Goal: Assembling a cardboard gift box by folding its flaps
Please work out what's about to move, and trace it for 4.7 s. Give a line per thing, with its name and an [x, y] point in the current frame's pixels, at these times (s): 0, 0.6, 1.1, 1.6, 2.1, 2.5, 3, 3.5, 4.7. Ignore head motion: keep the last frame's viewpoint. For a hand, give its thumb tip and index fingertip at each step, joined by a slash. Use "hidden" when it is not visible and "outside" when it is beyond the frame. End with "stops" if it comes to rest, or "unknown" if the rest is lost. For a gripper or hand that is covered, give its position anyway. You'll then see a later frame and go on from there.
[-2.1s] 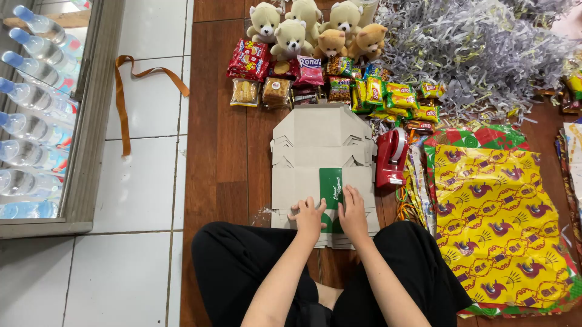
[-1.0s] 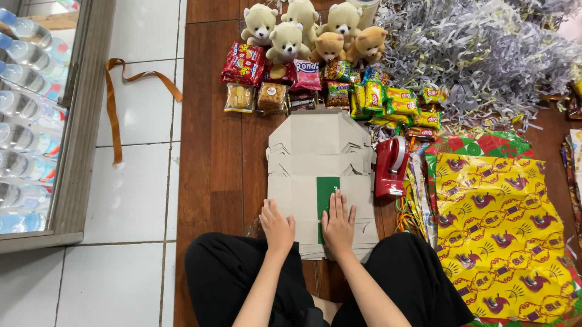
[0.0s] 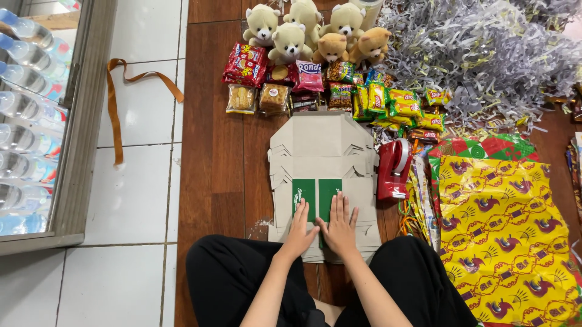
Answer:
left hand: [320, 229]/[308, 203] [291, 236]/[290, 222] [283, 232]/[276, 216] [296, 223]/[295, 216] [305, 211]/[311, 214] [311, 211]/[307, 188] [328, 217]/[323, 189] stops
right hand: [316, 219]/[334, 197] [312, 221]/[336, 196] [314, 221]/[337, 196] [313, 219]/[335, 197] [313, 220]/[334, 196] [315, 220]/[334, 196] [321, 223]/[334, 198] [331, 200]/[346, 180] [330, 202]/[338, 161]

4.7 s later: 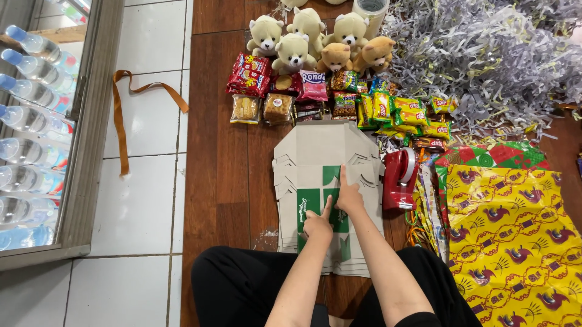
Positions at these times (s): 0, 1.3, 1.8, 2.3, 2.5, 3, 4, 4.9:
left hand: [332, 226]/[329, 197] [330, 225]/[310, 196] [329, 224]/[311, 197] [292, 188]/[277, 173] [290, 188]/[276, 172] [318, 203]/[302, 180] [336, 209]/[305, 182] [332, 213]/[305, 182]
right hand: [336, 209]/[344, 168] [317, 206]/[343, 164] [316, 206]/[343, 165] [316, 208]/[344, 166] [316, 208]/[344, 165] [317, 206]/[344, 165] [329, 211]/[343, 166] [332, 190]/[356, 162]

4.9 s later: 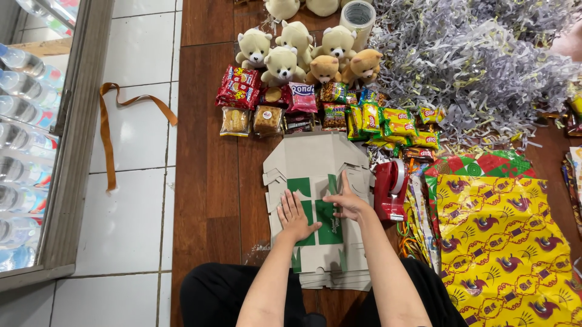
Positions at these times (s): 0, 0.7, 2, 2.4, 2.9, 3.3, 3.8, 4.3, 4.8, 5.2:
left hand: [323, 224]/[295, 193] [324, 225]/[295, 193] [327, 222]/[298, 190] [291, 209]/[282, 195] [291, 250]/[288, 231] [294, 261]/[286, 231] [297, 249]/[301, 247] [295, 268]/[302, 263] [328, 265]/[308, 235] [331, 264]/[307, 234]
right hand: [321, 201]/[345, 171] [332, 205]/[337, 172] [341, 190]/[342, 170] [341, 211]/[342, 194] [350, 244]/[351, 230] [345, 256]/[347, 232] [350, 245]/[349, 241] [346, 262]/[343, 255] [344, 256]/[337, 247] [346, 200]/[350, 186]

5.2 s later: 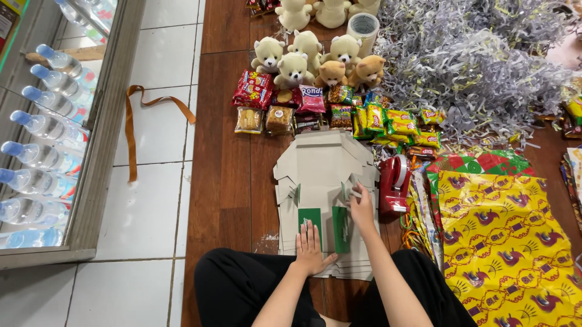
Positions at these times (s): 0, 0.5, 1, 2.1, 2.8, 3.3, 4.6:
green and grey cardboard gift box: [322, 196] [321, 196] [322, 195] [323, 200] [330, 198] [330, 221] [326, 213]
left hand: [338, 254]/[315, 226] [337, 256]/[315, 224] [281, 205]/[287, 192] [310, 189]/[299, 166] [312, 184]/[307, 178] [307, 202]/[301, 195] [328, 233]/[319, 211]
right hand: [352, 194]/[356, 182] [337, 192]/[336, 178] [332, 194]/[336, 178] [339, 193]/[347, 169] [356, 174]/[360, 173] [352, 196]/[354, 190] [331, 232]/[336, 212]

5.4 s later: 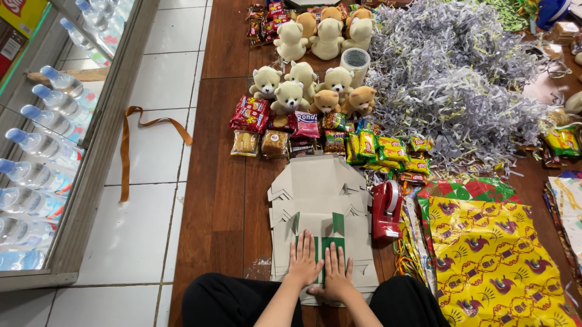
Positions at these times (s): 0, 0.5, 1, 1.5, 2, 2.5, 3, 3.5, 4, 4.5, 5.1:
green and grey cardboard gift box: [320, 238] [320, 239] [319, 239] [320, 239] [320, 243] [321, 246] [319, 250] stops
left hand: [322, 258]/[311, 235] [322, 259]/[311, 236] [322, 259]/[311, 236] [322, 259]/[311, 236] [325, 271]/[312, 246] [329, 278]/[314, 255] [328, 281]/[314, 255] [327, 280]/[313, 255] [330, 282]/[316, 256] [318, 289]/[315, 257] [317, 292]/[315, 257]
right hand: [307, 289]/[328, 249] [308, 294]/[328, 249] [307, 295]/[327, 249] [307, 295]/[327, 249] [318, 283]/[328, 247] [319, 291]/[327, 248] [343, 261]/[338, 252] [335, 253]/[332, 223] [338, 259]/[334, 227] [322, 284]/[322, 260] [330, 282]/[323, 281]

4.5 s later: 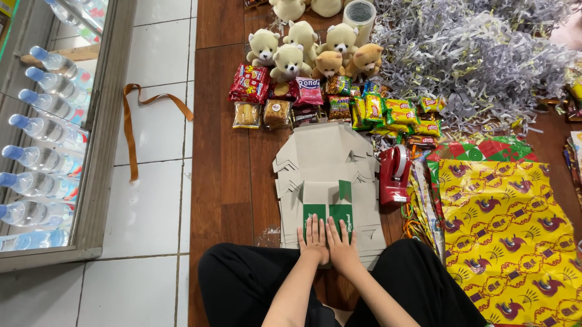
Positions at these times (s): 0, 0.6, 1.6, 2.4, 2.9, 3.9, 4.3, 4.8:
left hand: [324, 251]/[321, 221] [323, 254]/[320, 221] [337, 234]/[324, 225] [336, 241]/[322, 228] [336, 243]/[321, 221] [332, 240]/[320, 218] [300, 248]/[300, 230] [302, 245]/[305, 223]
right hand: [328, 246]/[327, 224] [335, 244]/[329, 243] [313, 219]/[306, 196] [313, 214]/[303, 186] [345, 217]/[331, 216] [350, 227]/[348, 205] [349, 247]/[356, 230] [347, 230]/[363, 209]

